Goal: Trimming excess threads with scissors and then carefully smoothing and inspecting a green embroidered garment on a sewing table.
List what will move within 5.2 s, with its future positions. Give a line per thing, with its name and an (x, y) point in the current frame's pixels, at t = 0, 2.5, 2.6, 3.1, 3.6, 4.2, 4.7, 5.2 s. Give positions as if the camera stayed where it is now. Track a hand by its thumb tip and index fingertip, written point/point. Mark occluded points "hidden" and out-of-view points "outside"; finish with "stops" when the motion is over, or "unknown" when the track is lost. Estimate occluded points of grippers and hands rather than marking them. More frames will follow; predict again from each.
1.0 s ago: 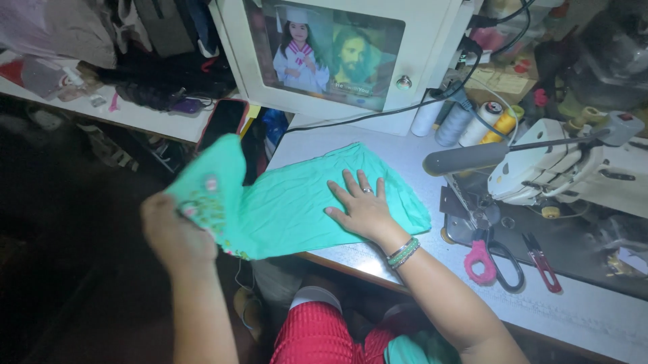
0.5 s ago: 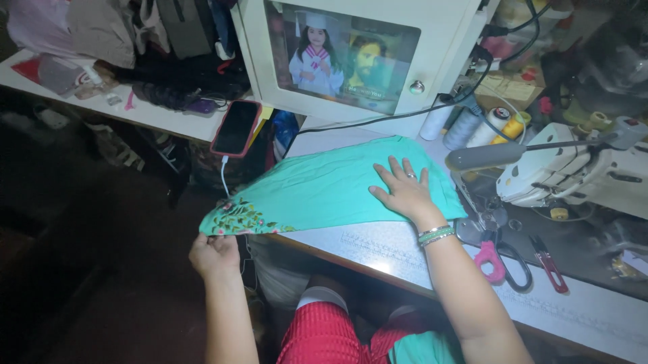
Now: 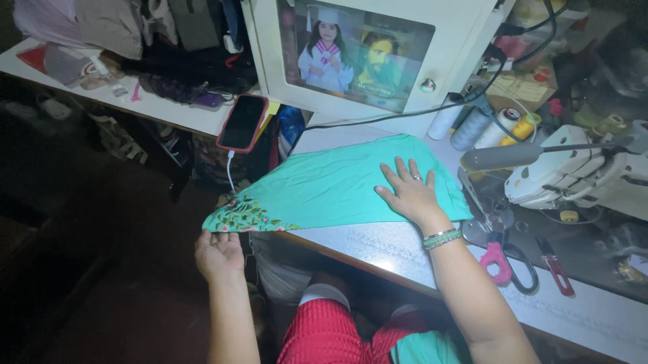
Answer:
green embroidered garment: (336, 186) hidden (356, 190) (352, 184) stops
small white plastic lid: hidden (631, 266) (625, 263) (637, 249) hidden hidden hidden (640, 285)
right hand: (377, 186)/(381, 167) (615, 265)/(645, 262) (606, 263)/(635, 260) (612, 255)/(638, 247) (637, 269)/(641, 267) (630, 249)/(624, 247) (594, 254)/(587, 258) (414, 173)/(412, 179)

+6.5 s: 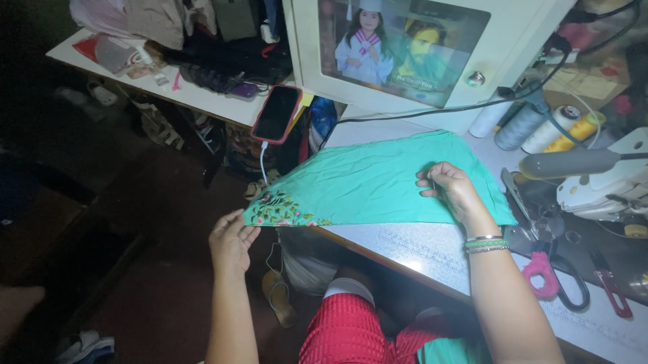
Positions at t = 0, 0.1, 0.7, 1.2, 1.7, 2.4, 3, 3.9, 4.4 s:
right hand: (431, 170)/(429, 176) (431, 170)/(429, 175) (431, 170)/(430, 176) (433, 168)/(431, 175) (440, 172)/(437, 176) (493, 208)/(503, 209) (513, 196)/(514, 183) (476, 176)/(466, 175) (488, 236)/(486, 239)

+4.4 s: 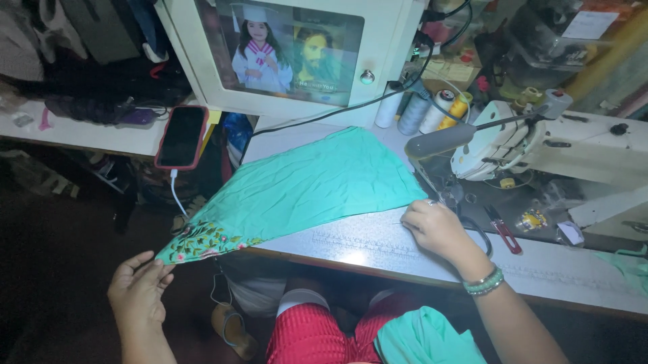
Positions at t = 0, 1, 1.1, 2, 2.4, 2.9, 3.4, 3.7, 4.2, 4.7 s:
left hand: (162, 259)/(151, 253) (161, 260)/(152, 254) (161, 260)/(151, 254) (158, 259)/(147, 253) (167, 262)/(155, 253) (190, 267)/(179, 258) (179, 261)/(174, 252) (194, 259)/(177, 250) (190, 262)/(172, 253) (184, 259)/(171, 253)
right hand: (408, 219)/(407, 222) (415, 182)/(412, 183) (418, 187)/(415, 188) (440, 190)/(428, 195) (413, 196)/(402, 190) (362, 172)/(362, 153) (363, 170)/(365, 154) (362, 170)/(365, 154) (370, 166)/(367, 153) (386, 200)/(380, 199)

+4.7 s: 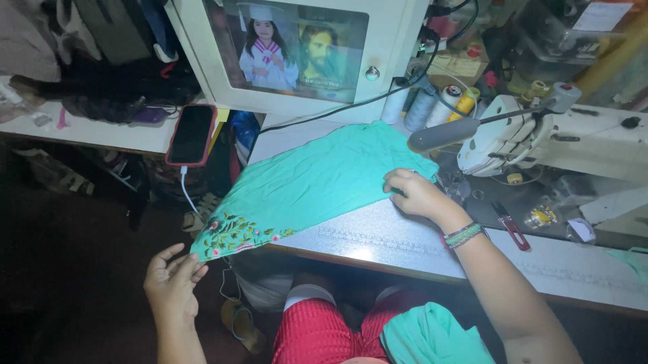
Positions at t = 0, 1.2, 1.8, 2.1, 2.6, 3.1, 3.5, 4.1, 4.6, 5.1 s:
left hand: (194, 253)/(182, 247) (195, 254)/(184, 248) (192, 259)/(181, 257) (196, 261)/(186, 259) (211, 261)/(204, 257) (211, 262)/(203, 234) (219, 261)/(218, 232) (216, 262)/(217, 241) (316, 191)/(307, 169) (317, 195)/(309, 174)
right hand: (393, 196)/(387, 194) (323, 187)/(323, 170) (297, 213)/(300, 178) (308, 213)/(312, 178) (304, 192)/(309, 172) (235, 213)/(237, 182) (246, 204)/(247, 177) (317, 166)/(321, 144) (318, 168)/(322, 148) (333, 163)/(337, 144)

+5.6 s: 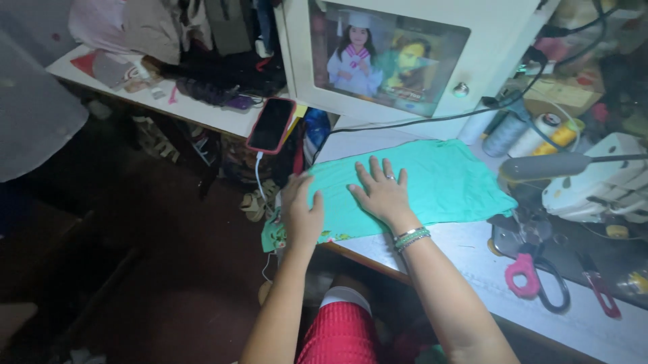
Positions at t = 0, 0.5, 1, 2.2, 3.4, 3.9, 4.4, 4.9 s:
green embroidered garment: (385, 192) (377, 193) (377, 194) (376, 196) (377, 200) (372, 202) (363, 211) (353, 206)
left hand: (315, 193)/(312, 176) (251, 214)/(263, 209) (268, 228)/(249, 196) (263, 239)/(265, 218) (285, 230)/(292, 232) (293, 229)/(300, 233) (289, 247)/(292, 252) (242, 227)/(248, 237)
right hand: (350, 186)/(356, 166) (348, 187)/(355, 167) (348, 188)/(355, 168) (347, 189)/(354, 169) (349, 190)/(356, 171) (320, 213)/(325, 189) (309, 219)/(316, 194) (331, 190)/(344, 168)

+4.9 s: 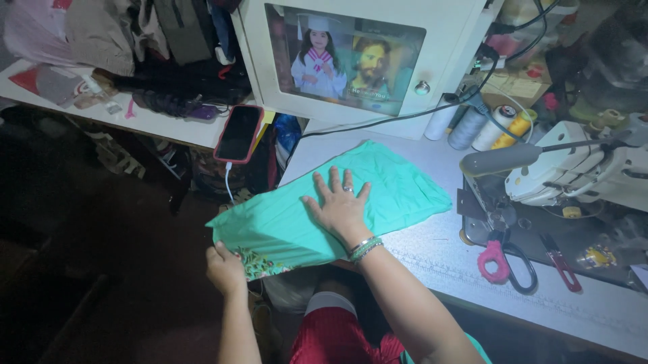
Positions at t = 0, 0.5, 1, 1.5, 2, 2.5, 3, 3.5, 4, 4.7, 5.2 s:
green embroidered garment: (329, 210) (346, 196) (347, 194) (351, 195) (350, 194) (350, 194) (347, 194) (338, 193) stops
left hand: (217, 242)/(224, 252) (216, 215)/(221, 224) (211, 227)/(212, 220) (219, 248)/(220, 229) (222, 253)/(226, 235) (221, 249)/(223, 241) (212, 246)/(214, 243) (219, 241)/(214, 241) (222, 237)/(209, 245) (214, 237)/(202, 243) (215, 237)/(203, 244)
right hand: (304, 197)/(316, 173) (332, 174)/(345, 158) (329, 174)/(341, 159) (329, 178)/(338, 161) (326, 184)/(331, 166) (324, 186)/(329, 166) (324, 187)/(328, 168) (402, 170)/(395, 162) (475, 204)/(457, 199) (468, 205)/(458, 208) (469, 208)/(463, 215)

